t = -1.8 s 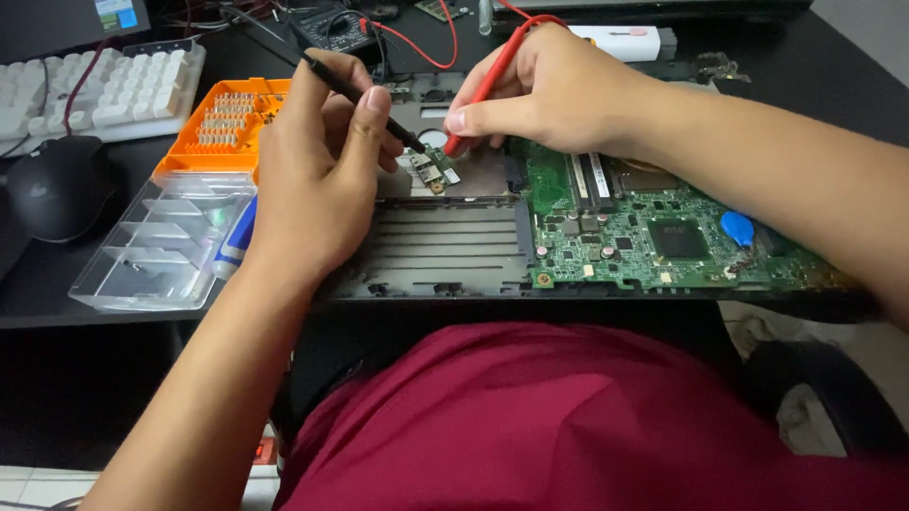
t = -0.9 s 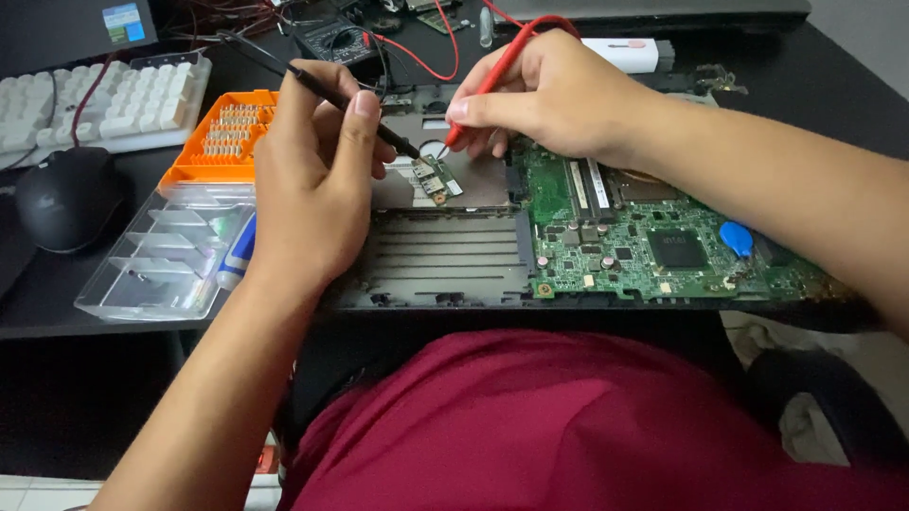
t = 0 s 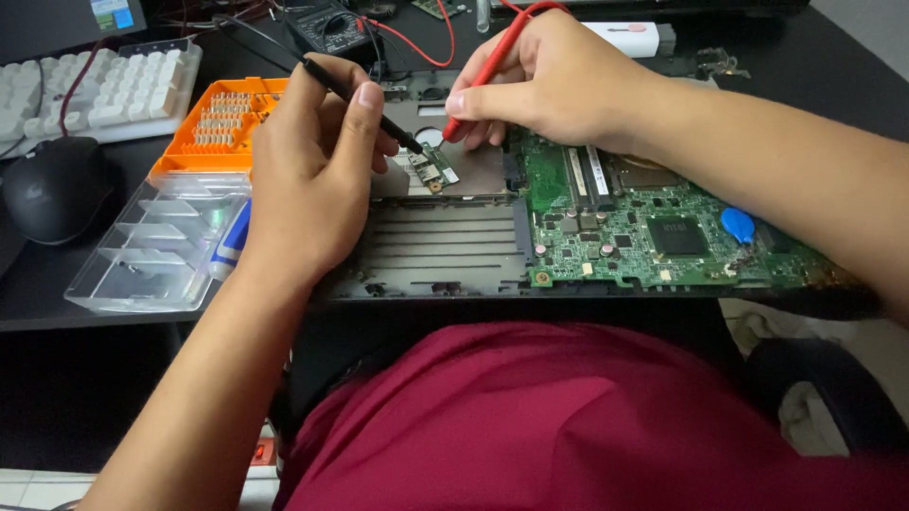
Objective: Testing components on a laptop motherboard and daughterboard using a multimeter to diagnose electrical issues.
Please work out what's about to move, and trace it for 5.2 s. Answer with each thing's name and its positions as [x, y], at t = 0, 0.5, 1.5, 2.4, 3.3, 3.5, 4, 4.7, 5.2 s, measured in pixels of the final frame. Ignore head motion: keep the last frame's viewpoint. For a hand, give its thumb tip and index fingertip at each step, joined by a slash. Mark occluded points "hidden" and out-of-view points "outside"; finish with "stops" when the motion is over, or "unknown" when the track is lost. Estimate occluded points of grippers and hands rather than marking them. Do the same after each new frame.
red multimeter probe: [484, 74] [485, 75] [483, 77] [480, 83] [481, 50] [490, 80] [485, 86] [486, 83] [488, 76]
left hand: [371, 91]/[366, 104] [377, 93]/[372, 102] [368, 87]/[364, 102] [365, 86]/[364, 110] [360, 83]/[358, 102] [349, 75]/[347, 96] [355, 81]/[354, 100] [356, 84]/[354, 100] [363, 86]/[360, 105]
right hand: [447, 108]/[451, 124] [447, 111]/[451, 127] [444, 112]/[451, 131] [448, 110]/[463, 127] [445, 78]/[440, 93] [440, 114]/[436, 120] [430, 175]/[446, 139] [451, 164]/[452, 133] [440, 166]/[456, 126]

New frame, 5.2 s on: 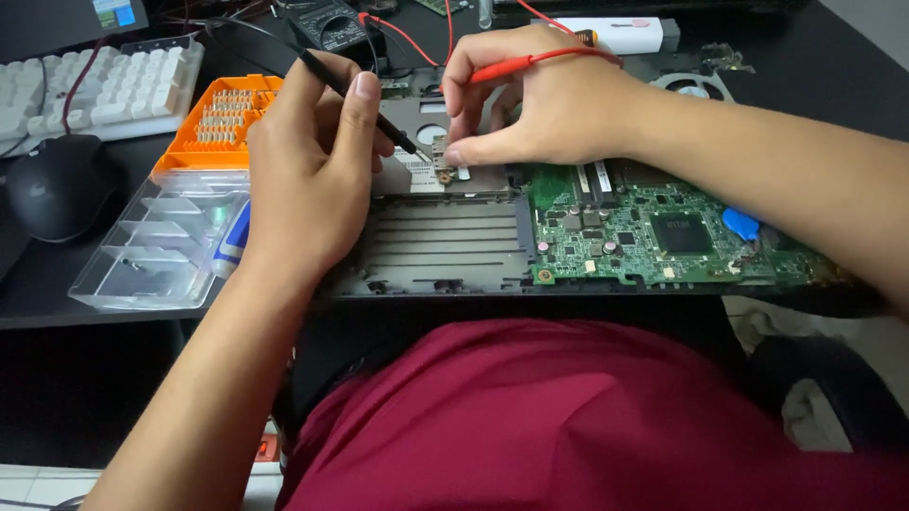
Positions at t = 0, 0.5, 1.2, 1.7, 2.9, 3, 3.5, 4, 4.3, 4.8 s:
black multimeter probe: [355, 99] [357, 103] [362, 97] [367, 101] [371, 104] stops
red multimeter probe: [493, 71] [499, 67] [500, 32] [506, 57] [501, 66] stops
left hand: [366, 81]/[364, 100] [372, 84]/[368, 100] [382, 85]/[386, 93] [388, 91]/[387, 104] [394, 98]/[390, 108] [394, 96]/[390, 107] [397, 100]/[395, 110] stops
right hand: [444, 162]/[460, 122] [456, 152]/[470, 118] [481, 15]/[453, 42] [466, 92]/[476, 109] [461, 102]/[468, 119] [461, 100]/[467, 118] [461, 103]/[468, 119] [459, 100]/[469, 117] [459, 102]/[465, 120] [458, 104]/[465, 124]

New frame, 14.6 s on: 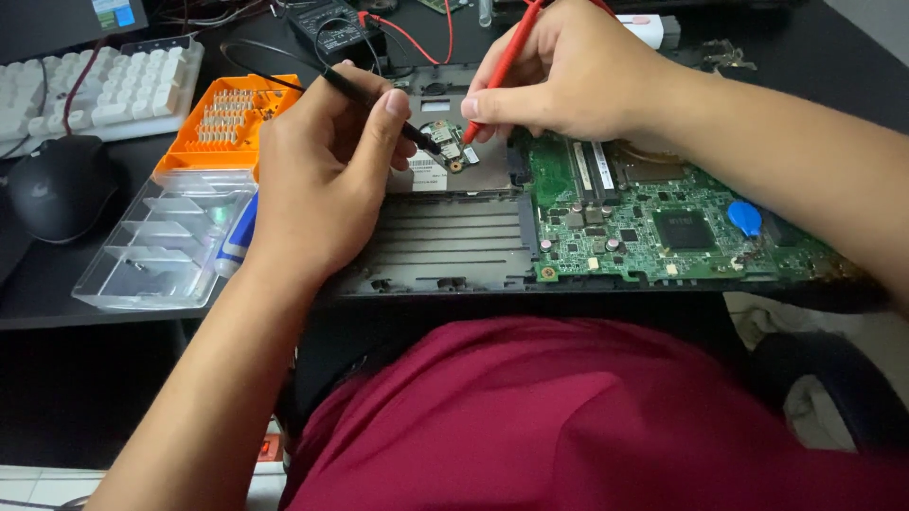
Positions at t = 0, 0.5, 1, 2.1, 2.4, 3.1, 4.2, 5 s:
black multimeter probe: [376, 108] [378, 107] [379, 106] [376, 108] [377, 104] [378, 105] [384, 108] [396, 114]
red multimeter probe: [500, 74] [501, 73] [501, 73] [503, 69] [505, 68] stops
left hand: [398, 96]/[396, 117] [400, 97]/[398, 112] [401, 99]/[398, 112] [399, 99]/[396, 115] [399, 93]/[394, 112] [401, 97]/[397, 112] [407, 105]/[403, 114] [420, 115]/[415, 121]
right hand: [462, 109]/[468, 127] [461, 112]/[468, 127] [457, 112]/[467, 127] [466, 104]/[473, 124] [467, 107]/[472, 125] [464, 86]/[476, 106] [472, 86]/[482, 106] [469, 97]/[481, 109]

